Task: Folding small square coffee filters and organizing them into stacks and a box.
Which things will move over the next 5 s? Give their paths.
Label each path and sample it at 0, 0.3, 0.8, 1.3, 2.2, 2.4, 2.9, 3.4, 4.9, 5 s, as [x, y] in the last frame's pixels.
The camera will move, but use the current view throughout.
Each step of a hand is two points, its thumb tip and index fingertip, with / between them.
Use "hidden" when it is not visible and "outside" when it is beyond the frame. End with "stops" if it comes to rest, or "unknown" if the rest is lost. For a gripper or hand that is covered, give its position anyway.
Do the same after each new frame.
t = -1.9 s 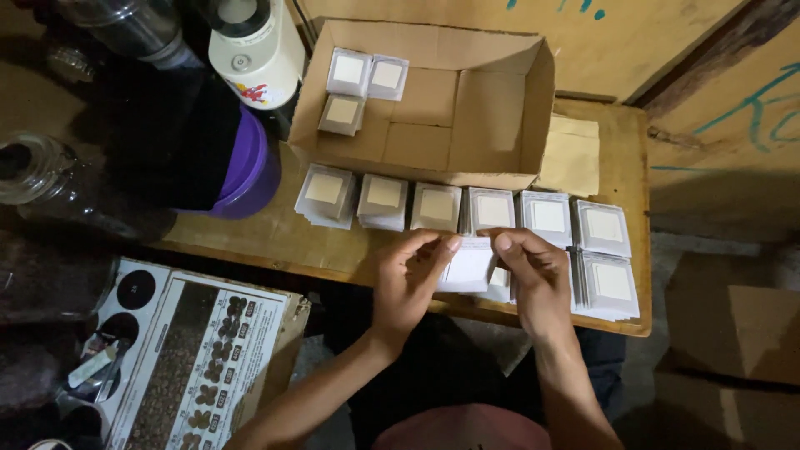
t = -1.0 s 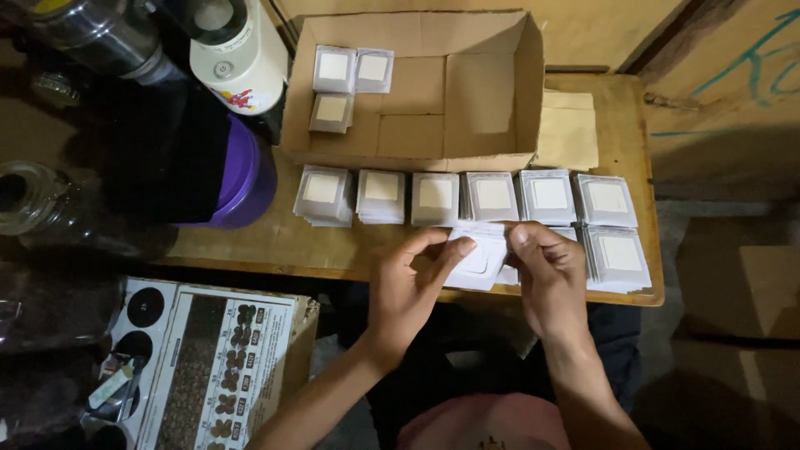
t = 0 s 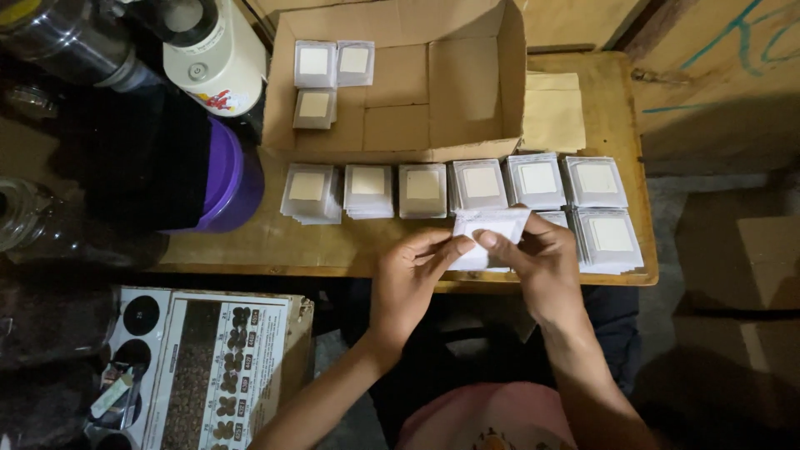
white square coffee filter: [488, 239] [511, 229] [513, 232] [507, 233] [480, 250] [478, 246] [461, 242] [461, 240] [509, 221] [511, 205]
left hand: [476, 241]/[476, 238] [493, 275]/[479, 246] [508, 291]/[480, 293] [511, 297]/[490, 246] [476, 237]/[477, 221] [485, 251]/[473, 224] [468, 246]/[439, 206] [468, 243]/[453, 222] [512, 213]/[512, 206] [511, 212]/[498, 192]
right hand: [477, 235]/[481, 223] [508, 221]/[507, 216] [508, 221]/[515, 221] [501, 219]/[510, 215] [498, 254]/[503, 227] [483, 258]/[497, 236] [476, 258]/[483, 236] [475, 262]/[488, 231] [525, 229]/[533, 222] [529, 215]/[538, 208]

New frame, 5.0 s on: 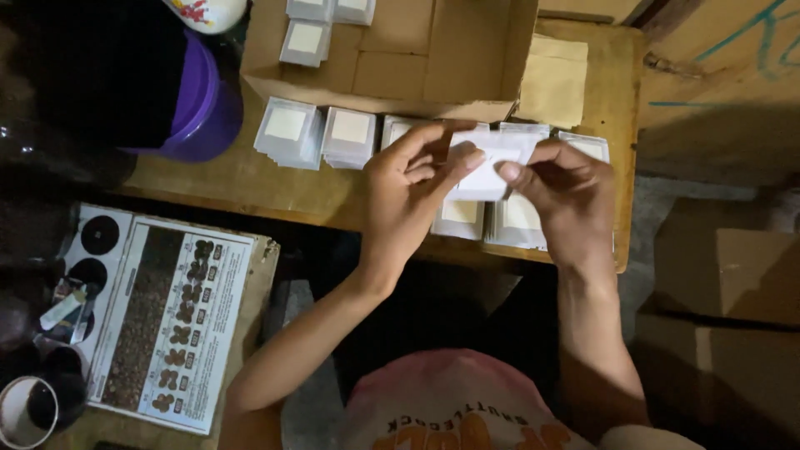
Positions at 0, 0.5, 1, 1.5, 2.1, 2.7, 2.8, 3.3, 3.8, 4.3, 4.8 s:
white square coffee filter: [488, 165] [465, 200] [463, 207] [455, 208] stops
white square coffee filter: [355, 5] [355, 5] [355, 5] [355, 5] [355, 5] [355, 5] [355, 5] [355, 5] [355, 5] [355, 5] outside
left hand: [472, 154]/[463, 134] [453, 195]/[429, 175] [445, 194]/[429, 182] [429, 195]/[421, 186] [430, 207]/[427, 197] [427, 204]/[421, 196] [417, 194]/[413, 185] [351, 100]/[346, 85] [271, 23]/[297, 3] [274, 14]/outside [281, 24]/[283, 16]
right hand: [496, 168]/[507, 162] [489, 200]/[508, 179] [485, 217]/[488, 198] [479, 224]/[489, 199] [452, 247]/[458, 220] [461, 243]/[460, 226] [475, 238]/[472, 226] [484, 138]/[493, 155] [412, 45]/[407, 56] [370, 1]/outside outside

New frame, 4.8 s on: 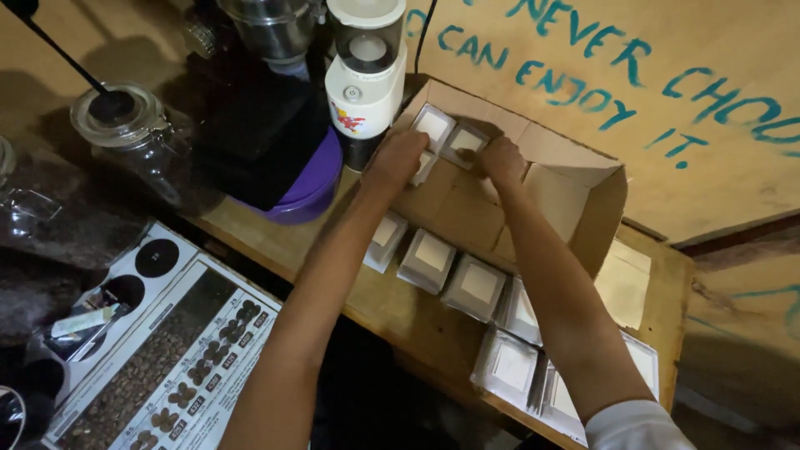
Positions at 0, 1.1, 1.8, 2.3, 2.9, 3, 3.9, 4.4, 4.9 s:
white square coffee filter: [465, 145] [536, 293] [536, 366] [534, 374] [533, 406] [535, 408] [553, 379] [528, 328] [540, 351]
left hand: [414, 158]/[418, 152] [545, 283]/[524, 265] [560, 343]/[553, 350] [576, 353]/[564, 361] [583, 367]/[579, 383] [589, 384]/[588, 387] [599, 395]/[573, 383] [571, 340]/[559, 342] [571, 355]/[566, 351]
right hand: [479, 148]/[494, 157] [538, 313]/[545, 290] [595, 354]/[575, 359] [590, 364]/[583, 365] [603, 414]/[605, 399] [604, 409]/[605, 408] [637, 382]/[615, 386] [575, 380]/[570, 388] [543, 380]/[554, 359]

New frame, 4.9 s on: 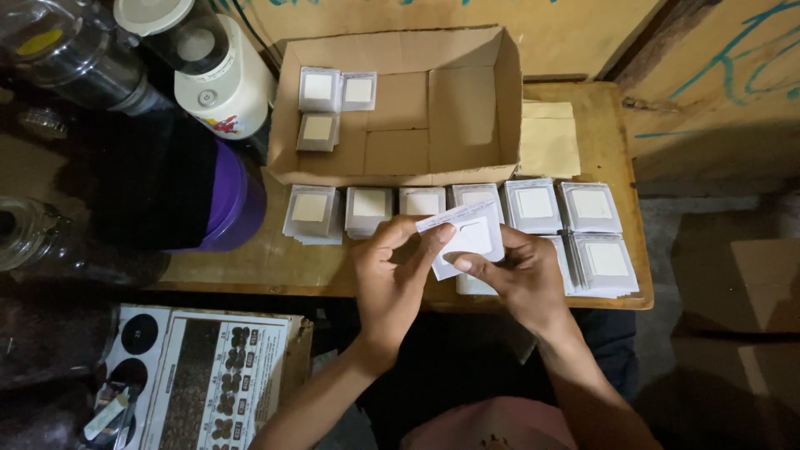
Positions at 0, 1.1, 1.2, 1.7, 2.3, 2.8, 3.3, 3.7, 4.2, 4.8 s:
white square coffee filter: [462, 239] [510, 221] [502, 225] [479, 211] [487, 219] [497, 226] [493, 256] [482, 266] stops
left hand: [447, 230]/[444, 229] [514, 273]/[497, 266] [504, 271]/[485, 234] [477, 246]/[439, 195] [466, 237]/[428, 192] [472, 235]/[437, 195] [487, 260]/[455, 225] [474, 268]/[451, 238] [466, 272]/[456, 246] [476, 273]/[458, 247]
right hand: [453, 262]/[456, 240] [515, 216]/[523, 221] [507, 226]/[519, 221] [486, 249]/[509, 199] [513, 232]/[531, 195] [525, 238]/[543, 217] [531, 262]/[537, 247] [519, 276]/[517, 262] [518, 293]/[520, 257] [504, 293]/[495, 279]

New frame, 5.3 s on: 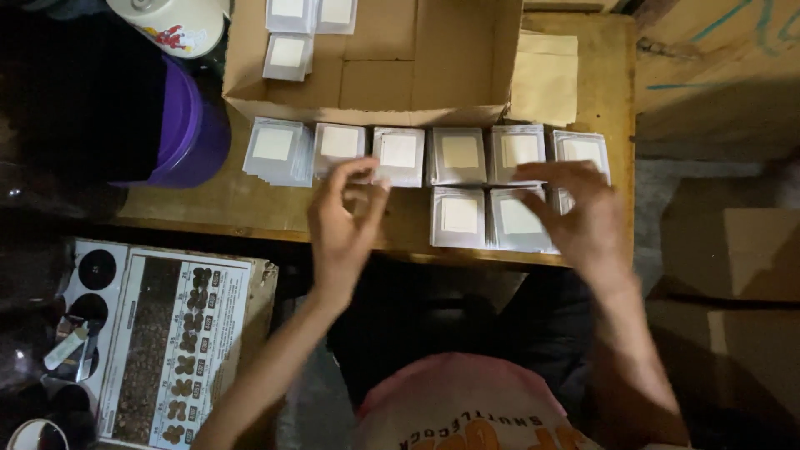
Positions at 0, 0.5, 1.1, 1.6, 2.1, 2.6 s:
white square coffee filter: [336, 11] [336, 11] [336, 11] [336, 11] [332, 1] outside
left hand: [387, 184]/[376, 167] [274, 58]/[271, 42] [262, 30]/[259, 8] [261, 49]/[257, 33] [258, 43]/[251, 36] [252, 21]/[253, 14]
right hand: [520, 196]/[513, 182] [425, 93]/[420, 80] [344, 16]/[351, 11] [301, 20]/[325, 3] [315, 6]/[332, 9] [331, 11]/outside

